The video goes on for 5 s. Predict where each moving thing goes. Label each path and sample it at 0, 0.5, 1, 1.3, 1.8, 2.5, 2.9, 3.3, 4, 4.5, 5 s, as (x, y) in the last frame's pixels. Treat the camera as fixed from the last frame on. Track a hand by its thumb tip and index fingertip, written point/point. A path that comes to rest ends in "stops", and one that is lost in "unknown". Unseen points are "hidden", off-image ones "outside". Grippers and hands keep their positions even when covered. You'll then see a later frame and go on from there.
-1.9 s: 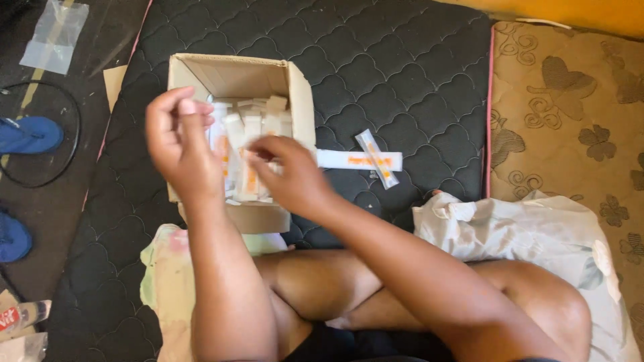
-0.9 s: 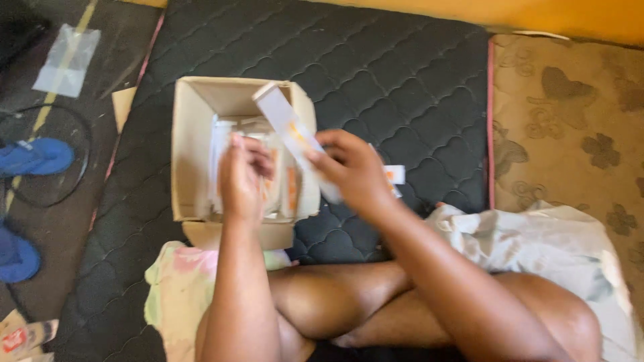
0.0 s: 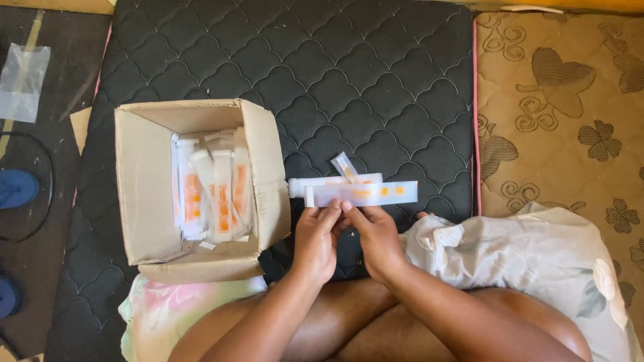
translucent plastic sleeve with orange print: (361, 194) (359, 190) (336, 177) (335, 176) (334, 176) (352, 206) (344, 209) (319, 208) (321, 208) (391, 186) (374, 178)
left hand: (341, 200)/(338, 199) (328, 196)/(325, 197) (307, 187)/(306, 188) (304, 185)/(303, 187) (298, 185)/(296, 184) (352, 197)/(355, 206) (341, 185)/(345, 195) (303, 166)/(310, 174) (307, 165)/(312, 166) (365, 206)/(363, 209) (322, 189)/(324, 196)
right hand: (346, 202)/(340, 206) (354, 195)/(353, 200) (388, 180)/(387, 173) (392, 177)/(391, 169) (394, 178)/(390, 170) (358, 196)/(356, 202) (353, 196)/(353, 208) (325, 255)/(329, 255) (322, 267)/(322, 264) (359, 192)/(360, 192) (377, 182)/(375, 187)

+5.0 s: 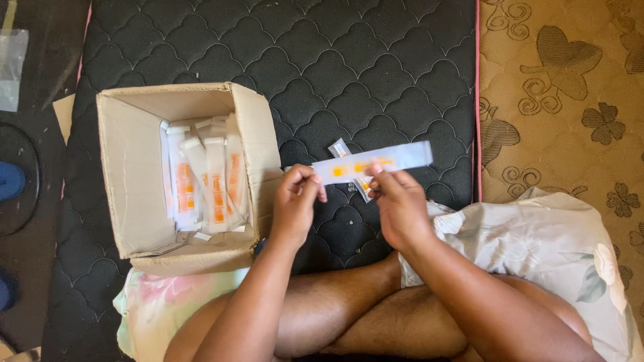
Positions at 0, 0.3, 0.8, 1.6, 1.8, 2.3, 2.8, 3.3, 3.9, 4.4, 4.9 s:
translucent plastic sleeve with orange print: (372, 163) (365, 154) (357, 150) (331, 183) (349, 198) (333, 200) (311, 211) (311, 213) (367, 177) (365, 169) (354, 150)
left hand: (318, 176)/(321, 182) (300, 170)/(300, 175) (291, 162)/(288, 162) (316, 167)/(318, 162) (343, 179)/(344, 175) (321, 169)/(325, 176) (289, 154)/(293, 161) (291, 154)/(294, 161) (318, 165)/(334, 171) (331, 176)/(328, 170) (300, 163)/(299, 156)
right hand: (375, 166)/(373, 172) (399, 151)/(397, 161) (406, 147)/(408, 160) (374, 171)/(374, 156) (355, 180)/(346, 192) (338, 194)/(338, 204) (320, 250)/(323, 248) (320, 263)/(324, 262) (351, 189)/(351, 202) (360, 177)/(358, 187) (409, 150)/(405, 154)

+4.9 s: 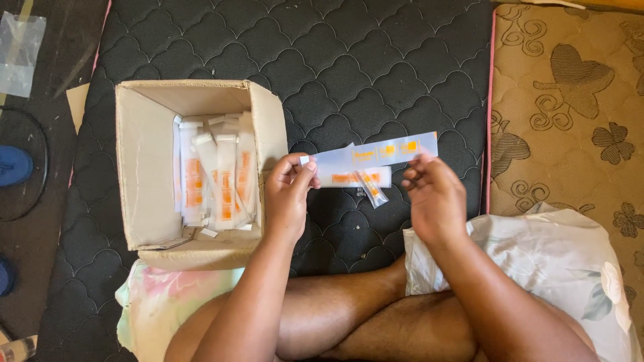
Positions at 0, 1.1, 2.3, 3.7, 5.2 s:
translucent plastic sleeve with orange print: (368, 156) (366, 217) (365, 173) (343, 209) (313, 215)
left hand: (313, 165)/(313, 158) (329, 233)/(330, 231) (320, 189)/(318, 184) (339, 201)/(336, 203) (296, 174)/(303, 180)
right hand: (423, 159)/(419, 162) (359, 223)/(353, 221) (398, 178)/(400, 182) (355, 207)/(356, 199) (328, 277)/(327, 276)

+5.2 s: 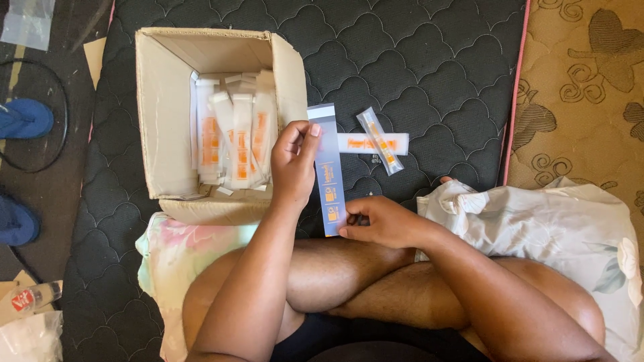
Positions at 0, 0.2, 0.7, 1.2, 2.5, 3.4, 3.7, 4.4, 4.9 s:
translucent plastic sleeve with orange print: (329, 171) (331, 170) (394, 149) (388, 137) (381, 118) (371, 175) (349, 179) (333, 188) (354, 171)
left hand: (316, 126)/(322, 134) (312, 126)/(323, 132) (366, 161)/(367, 166) (336, 150)/(336, 158) (305, 128)/(306, 128) (361, 162)/(361, 170) (330, 140)/(334, 147) (308, 127)/(311, 135) (319, 129)/(338, 121)
right hand: (341, 233)/(339, 233) (338, 231)/(334, 233) (376, 166)/(377, 182) (399, 148)/(393, 151) (437, 127)/(435, 130) (373, 158)/(368, 170) (356, 186)/(355, 189) (345, 234)/(343, 234) (339, 212)/(335, 205)

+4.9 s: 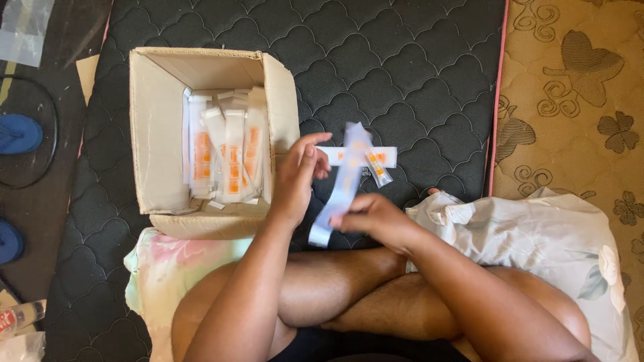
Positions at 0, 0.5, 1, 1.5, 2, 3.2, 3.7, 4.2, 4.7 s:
translucent plastic sleeve with orange print: (345, 184) (382, 159) (363, 154) (381, 152) (374, 150) (366, 135) (377, 135) (400, 157) (388, 150)
left hand: (311, 144)/(329, 136) (351, 173)/(350, 158) (328, 170)/(315, 149) (334, 161)/(331, 153) (324, 163)/(319, 148) (310, 146)/(312, 143) (315, 151)/(317, 149) (353, 175)/(345, 153) (338, 165)/(331, 155)
right hand: (331, 225)/(327, 217) (363, 174)/(366, 189) (362, 191)/(354, 188) (382, 166)/(377, 166) (372, 163)/(376, 174) (438, 134)/(434, 129) (410, 146)/(391, 152) (362, 171)/(363, 169) (373, 161)/(377, 157)

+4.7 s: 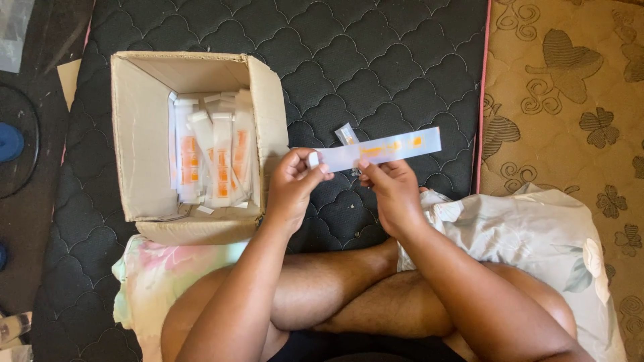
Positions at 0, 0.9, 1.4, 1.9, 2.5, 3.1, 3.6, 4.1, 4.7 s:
translucent plastic sleeve with orange print: (375, 151) (344, 143) (322, 162) (349, 190) (320, 185) (301, 180) (336, 174) (372, 157) (366, 152)
left hand: (327, 166)/(319, 157) (286, 154)/(284, 148) (298, 154)/(299, 152) (342, 174)/(337, 179) (305, 151)/(309, 154) (284, 140)/(285, 144) (295, 144)/(310, 129) (341, 170)/(343, 176) (320, 165)/(322, 170)
right hand: (360, 162)/(365, 158) (405, 144)/(404, 141) (382, 156)/(388, 141) (354, 168)/(350, 176) (327, 200)/(330, 195) (318, 240)/(316, 234) (320, 219)/(316, 217) (354, 172)/(353, 187) (370, 163)/(366, 169)

